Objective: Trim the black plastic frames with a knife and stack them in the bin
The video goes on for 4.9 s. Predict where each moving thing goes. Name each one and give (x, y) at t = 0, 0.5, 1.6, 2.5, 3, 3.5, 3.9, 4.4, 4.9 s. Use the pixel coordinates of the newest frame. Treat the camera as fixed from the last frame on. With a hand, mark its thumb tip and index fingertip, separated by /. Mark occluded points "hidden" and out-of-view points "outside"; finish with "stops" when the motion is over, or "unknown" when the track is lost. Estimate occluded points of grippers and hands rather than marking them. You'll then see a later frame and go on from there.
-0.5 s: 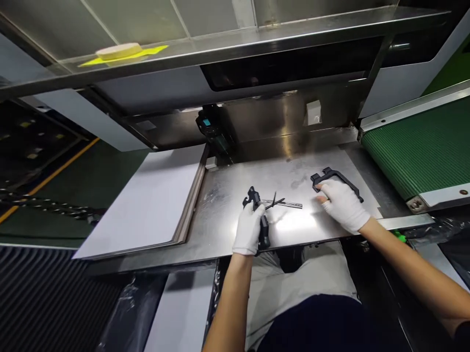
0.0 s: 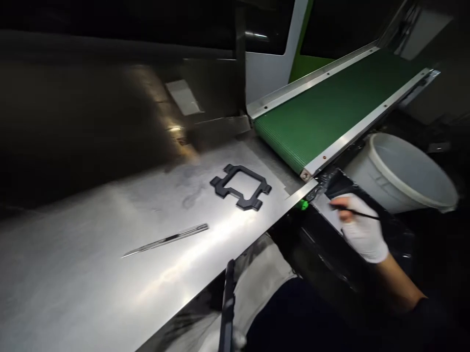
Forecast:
black plastic frame: hidden hidden (218, 350) (222, 343) (221, 346) (222, 346) (221, 346) (222, 351) outside
slim trimming knife: (167, 240) (167, 240) outside outside outside outside outside (220, 325) (220, 333)
right hand: (336, 212)/(332, 211) (341, 194)/(338, 198) outside outside outside outside outside (226, 335)/(226, 317) (222, 337)/(227, 332)

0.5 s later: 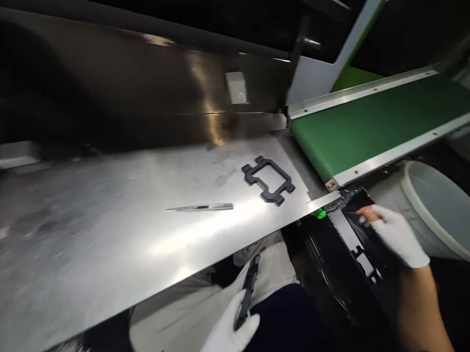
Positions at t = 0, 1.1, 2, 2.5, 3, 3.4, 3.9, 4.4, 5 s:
black plastic frame: hidden (216, 319) (221, 315) (220, 316) (219, 317) (219, 317) (221, 321) (197, 345) outside
slim trimming knife: (201, 207) (225, 337) (232, 333) (231, 338) (232, 335) (232, 330) (227, 295) (223, 304) (223, 331)
right hand: (366, 211)/(361, 215) (232, 336)/(247, 338) (236, 330)/(244, 340) (233, 338)/(241, 350) (234, 337)/(241, 350) (234, 330)/(244, 342) (229, 308)/(230, 291) (222, 309)/(226, 306) (233, 331)/(246, 337)

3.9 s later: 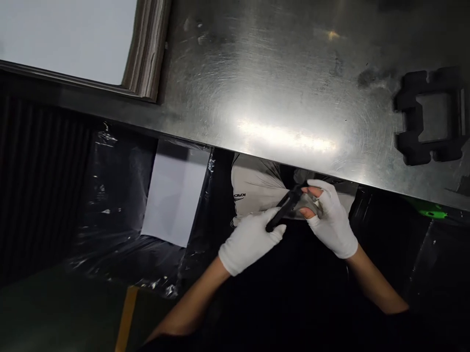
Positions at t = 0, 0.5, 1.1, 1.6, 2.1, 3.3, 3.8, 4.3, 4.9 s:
black plastic frame: (286, 207) (266, 205) (257, 209) (260, 212) (262, 211) (247, 211) (264, 124) (293, 130) (306, 131)
slim trimming knife: (308, 198) (293, 198) (290, 216) (285, 228) (286, 229) (349, 184) (373, 162) (301, 164) (327, 145)
left hand: (283, 225)/(288, 212) (259, 211)/(258, 216) (279, 226)/(267, 225) (282, 228)/(270, 228) (284, 226)/(270, 230) (244, 220)/(244, 247) (262, 103)/(269, 161) (300, 109)/(296, 164) (310, 119)/(302, 164)
right hand: (302, 207)/(303, 196) (288, 200)/(289, 200) (294, 222)/(297, 231) (287, 229)/(289, 231) (287, 228)/(290, 232) (344, 188)/(338, 180) (378, 179)/(381, 154) (310, 173)/(307, 159) (338, 153)/(334, 147)

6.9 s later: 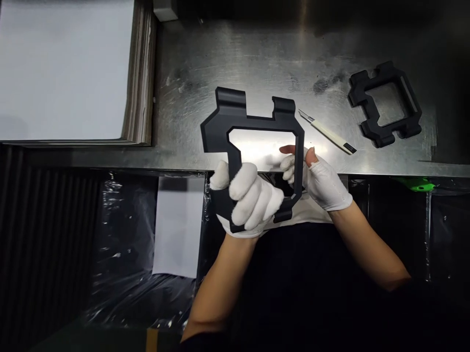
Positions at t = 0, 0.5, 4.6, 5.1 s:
black plastic frame: (254, 158) (251, 164) (170, 193) (170, 193)
black plastic frame: (385, 104) (385, 104) (249, 155) (271, 219)
slim trimming knife: (328, 133) (328, 133) (328, 133) (325, 116)
left hand: (208, 164)/(238, 191) (208, 160)/(232, 196) (245, 189)/(262, 173) (281, 244)/(279, 226)
right hand: (306, 141)/(278, 154) (295, 153)/(283, 154) unknown

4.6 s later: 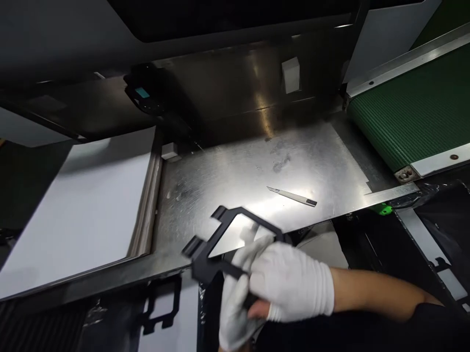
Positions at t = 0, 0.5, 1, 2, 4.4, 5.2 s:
black plastic frame: (234, 246) (274, 291) (283, 281) (284, 280) (224, 296) (253, 221)
slim trimming knife: (293, 197) (289, 184) (289, 299) (291, 292) (326, 250) (273, 228)
left hand: (237, 273)/(250, 251) (289, 321)/(284, 298) (297, 307)/(293, 308) (295, 297)/(293, 311) (217, 319)/(232, 350) (249, 207)/(258, 236)

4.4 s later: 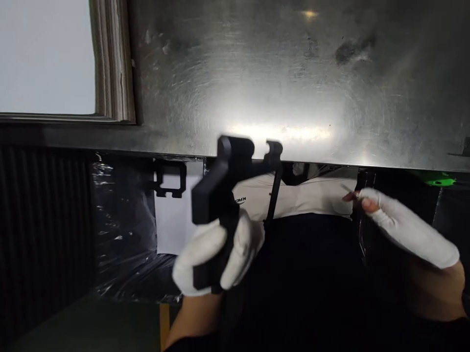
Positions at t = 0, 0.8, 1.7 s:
black plastic frame: (234, 205) (295, 121) (278, 146)
slim trimming knife: (358, 197) (309, 148) (385, 110)
left hand: (226, 233)/(239, 260) (296, 91)/(295, 147) (241, 130)/(247, 170)
right hand: (357, 198)/(354, 210) (315, 146)/(315, 144) (346, 143)/(293, 138)

